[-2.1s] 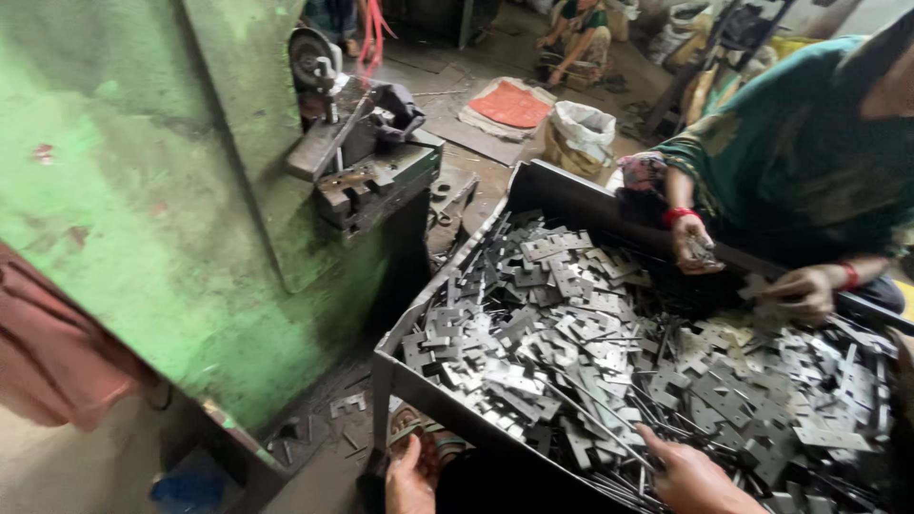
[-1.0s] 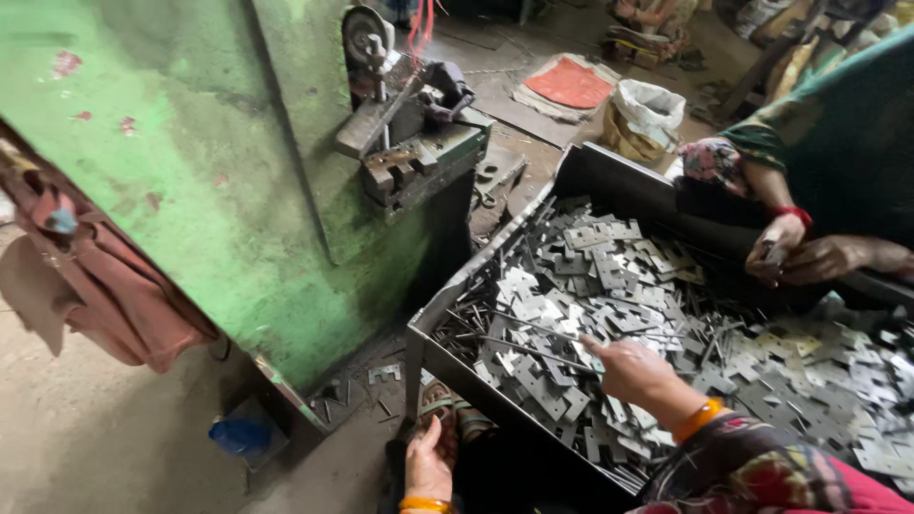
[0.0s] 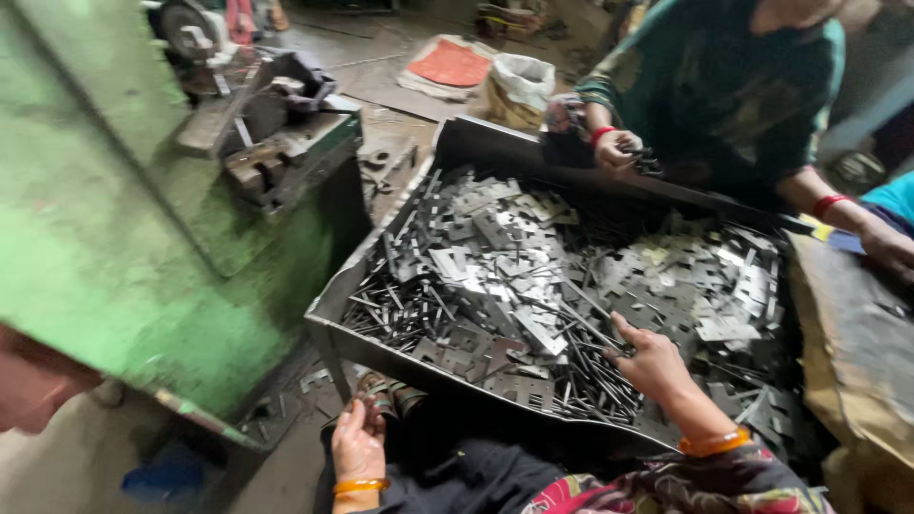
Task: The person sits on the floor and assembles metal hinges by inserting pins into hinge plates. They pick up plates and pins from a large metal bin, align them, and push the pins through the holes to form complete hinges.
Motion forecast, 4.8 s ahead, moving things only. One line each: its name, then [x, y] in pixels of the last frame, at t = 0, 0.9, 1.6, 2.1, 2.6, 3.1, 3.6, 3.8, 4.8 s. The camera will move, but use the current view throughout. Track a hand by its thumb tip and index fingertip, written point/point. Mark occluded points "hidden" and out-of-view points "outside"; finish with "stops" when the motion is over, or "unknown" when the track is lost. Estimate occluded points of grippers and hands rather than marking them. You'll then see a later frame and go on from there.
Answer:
bunch of long metal rods: [581, 314] [533, 328] [409, 353] stops
notched steel hinge plate: hidden hidden hidden hidden [566, 335] [541, 343] [563, 402] [560, 400] [565, 412]
notched steel hinge plate: hidden hidden hidden hidden [672, 399] [666, 402] [666, 397] [651, 390] [640, 411]
left hand: [356, 405]/[358, 398] [347, 408]/[350, 402] [523, 361]/[519, 341] [558, 347]/[564, 339] [574, 348]/[584, 340] [572, 355]/[562, 302] [561, 399]/[557, 401] [557, 408]/[551, 404] [563, 415]/[568, 413]
right hand: [603, 349]/[613, 309] [542, 363]/[526, 329] [686, 438]/[692, 399] [724, 441]/[715, 434] [725, 412]/[710, 387] [722, 429]/[705, 418] [703, 382]/[706, 365] [686, 391]/[688, 371] [689, 392]/[683, 381]

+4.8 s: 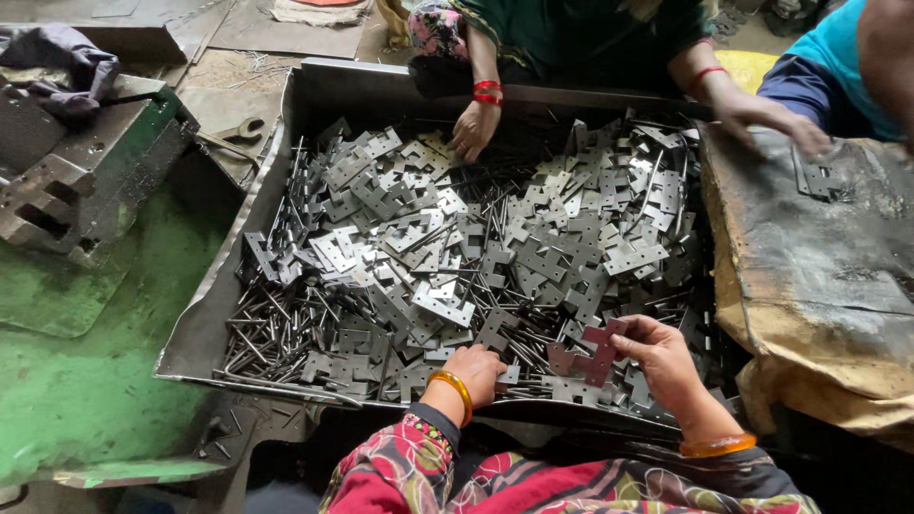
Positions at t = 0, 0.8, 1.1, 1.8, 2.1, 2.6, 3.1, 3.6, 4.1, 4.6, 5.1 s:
notched steel hinge plate: [503, 374] [556, 337] [870, 239] [847, 292] [847, 292] [847, 292] [847, 292] [847, 292] hidden hidden hidden
notched steel hinge plate: [586, 353] [568, 332] [876, 236] [871, 298] [871, 298] [871, 298] [871, 298] hidden hidden hidden hidden
notched steel hinge plate: hidden hidden [433, 345] [432, 318] [529, 298] [507, 338] [713, 278] [887, 271] outside stops
notched steel hinge plate: hidden hidden hidden hidden [567, 366] [579, 320] [725, 279] [901, 271] outside stops
notched steel hinge plate: hidden hidden hidden hidden hidden hidden hidden [542, 314] [476, 293] [522, 324] [536, 344]
notched steel hinge plate: hidden hidden hidden hidden hidden hidden hidden hidden [621, 325] [691, 294] [549, 348]
left hand: [494, 383]/[501, 379] [541, 374]/[529, 335] [430, 381]/[423, 352] [441, 322]/[432, 287] [532, 306]/[525, 295] [499, 308]/[514, 303] [492, 358]/[506, 345] [507, 355]/[511, 339] [499, 298]/[492, 304] [490, 342]/[487, 337] [492, 319]/[520, 320]
right hand: [619, 337]/[614, 325] [584, 343]/[574, 310] [847, 284]/[881, 240] [556, 373]/[555, 330] [564, 385]/[565, 364] [588, 343]/[583, 318] [733, 308]/[727, 279] [881, 286]/[885, 262] [624, 345]/[612, 330] [683, 317]/[674, 301] [539, 379]/[537, 340]

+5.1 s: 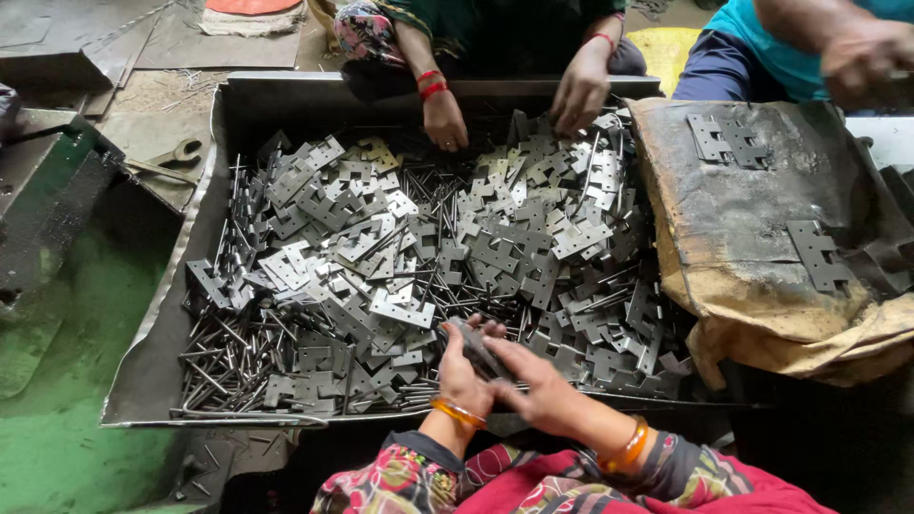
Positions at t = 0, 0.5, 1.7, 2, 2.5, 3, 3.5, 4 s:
notched steel hinge plate: [471, 350] [735, 220] [748, 251] stops
notched steel hinge plate: [483, 353] [745, 218] [760, 251] stops
notched steel hinge plate: hidden hidden [424, 327] [399, 364] [278, 358] [421, 371] [547, 305] [794, 217]
notched steel hinge plate: hidden hidden [557, 328] [552, 282] [485, 345] [499, 334] [557, 301] [801, 220]
left hand: [450, 324]/[479, 321] [412, 321]/[419, 307] [429, 318]/[415, 320] [400, 369]/[381, 362] [228, 339]/[246, 336] [390, 344]/[427, 331] [406, 345]/[402, 322] [343, 345]/[338, 317]
right hand: [498, 379]/[494, 340] [741, 260]/[756, 226] [564, 330]/[566, 323] [559, 288]/[553, 278] [509, 350]/[503, 343] [512, 361]/[504, 326] [570, 326]/[558, 297] [807, 248]/[816, 210]

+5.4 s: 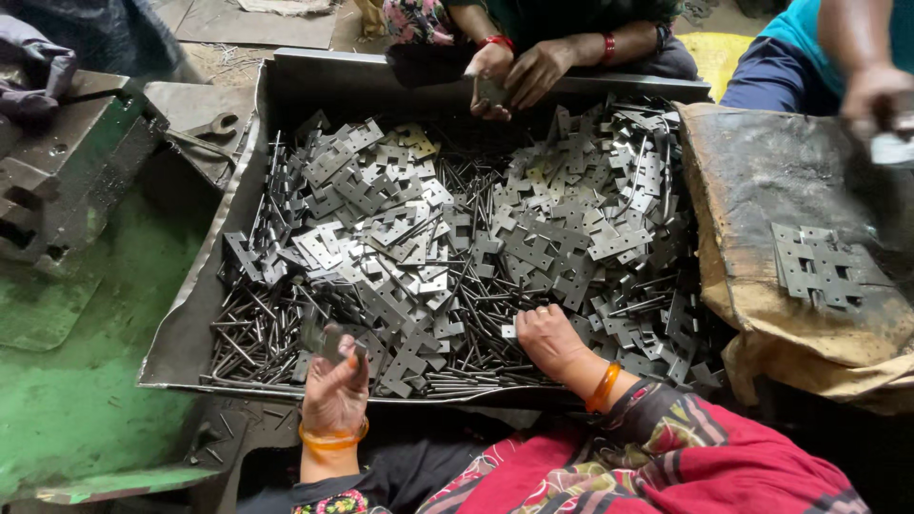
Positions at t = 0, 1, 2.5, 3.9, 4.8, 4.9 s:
notched steel hinge plate: [331, 343] [561, 307] [821, 263] hidden hidden hidden
notched steel hinge plate: [511, 331] [571, 309] [835, 264] hidden hidden hidden
notched steel hinge plate: hidden hidden [422, 327] hidden [521, 334] [565, 319]
notched steel hinge plate: hidden hidden [608, 260] [560, 292] [531, 328] [574, 317]
left hand: [348, 362]/[335, 326] [468, 380]/[441, 342] [436, 374]/[432, 345] [465, 333]/[468, 334] [514, 353]/[512, 332] [485, 349]/[460, 331]
right hand: [530, 329]/[530, 326] [573, 335]/[552, 305] [622, 247]/[613, 245] [562, 310]/[558, 290] [547, 350]/[532, 320] [585, 328]/[566, 304]

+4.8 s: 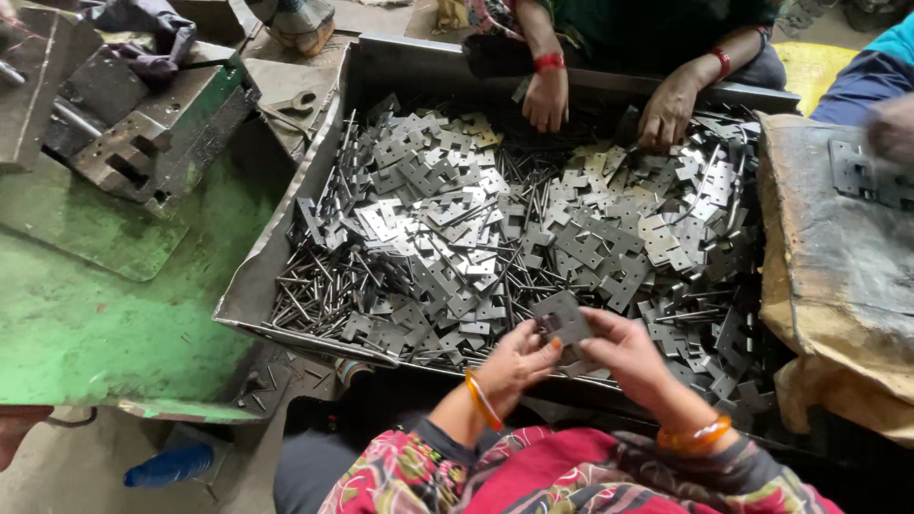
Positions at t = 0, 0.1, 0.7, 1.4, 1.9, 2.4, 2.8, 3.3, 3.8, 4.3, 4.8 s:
notched steel hinge plate: [557, 324] [605, 316] [722, 307] [887, 294] hidden hidden hidden hidden hidden hidden hidden
notched steel hinge plate: [568, 318] [614, 313] [737, 306] [904, 296] hidden hidden hidden hidden hidden hidden hidden
notched steel hinge plate: hidden hidden [458, 324] [506, 314] [511, 283] [542, 316] [696, 285] [786, 280] [888, 273] hidden hidden
notched steel hinge plate: hidden hidden hidden [619, 270] [662, 300] [554, 319] [709, 284] [802, 280] [906, 275] hidden hidden
notched steel hinge plate: hidden hidden hidden hidden hidden hidden hidden hidden [451, 262] [580, 348] [500, 300]
notched steel hinge plate: hidden hidden hidden hidden hidden hidden hidden hidden [609, 234] [646, 253] [635, 292]
left hand: [549, 341]/[549, 322] [519, 335]/[496, 314] [449, 318]/[452, 314] [497, 310]/[500, 306] [520, 284]/[518, 283] [564, 315]/[559, 307] [427, 281]/[425, 282] [499, 310]/[504, 288] [453, 284]/[436, 267] [563, 342]/[565, 340] [525, 289]/[531, 284]
right hand: [582, 343]/[570, 313] [624, 327]/[607, 301] [889, 286]/[903, 245] [634, 296]/[590, 277] [673, 281]/[671, 271] [570, 346]/[563, 301] [728, 307]/[726, 275] [854, 271]/[860, 251] [631, 251]/[606, 232] [677, 253]/[668, 226] [637, 302]/[650, 255]

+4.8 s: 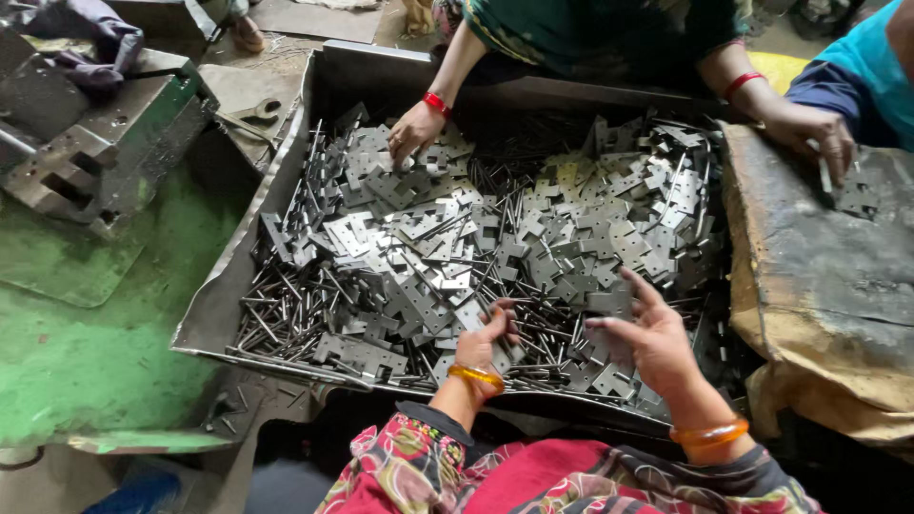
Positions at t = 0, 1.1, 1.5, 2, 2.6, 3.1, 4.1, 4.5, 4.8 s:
notched steel hinge plate: [478, 320] [718, 303] [848, 294] [848, 294] hidden hidden hidden hidden hidden
notched steel hinge plate: [611, 311] [794, 302] [870, 299] [870, 299] hidden hidden hidden hidden hidden
notched steel hinge plate: hidden hidden [434, 292] [534, 355] [498, 337] [544, 347] [863, 296] [863, 296] hidden
notched steel hinge plate: hidden hidden hidden [648, 299] [592, 333] [558, 344] [886, 299] [886, 299] hidden
notched steel hinge plate: hidden hidden hidden hidden hidden hidden hidden [454, 350] [474, 346]
notched steel hinge plate: hidden hidden hidden hidden hidden hidden hidden [637, 255] [581, 312]
steel hinge pin: hidden hidden hidden hidden hidden hidden [511, 325] [422, 304] [471, 313]
left hand: [504, 310]/[509, 304] [447, 331]/[438, 311] [420, 297]/[414, 285] [521, 352]/[525, 347] [506, 313]/[513, 312] [542, 355]/[536, 339] [494, 343]/[503, 310] [449, 329]/[457, 298] [492, 321]/[490, 311]
right hand: [614, 321]/[624, 274] [847, 296]/[868, 244] [613, 283]/[626, 252] [645, 311]/[652, 277] [611, 361]/[603, 325] [567, 358]/[555, 325] [615, 266]/[634, 243] [637, 269]/[643, 254] [593, 330]/[585, 305]

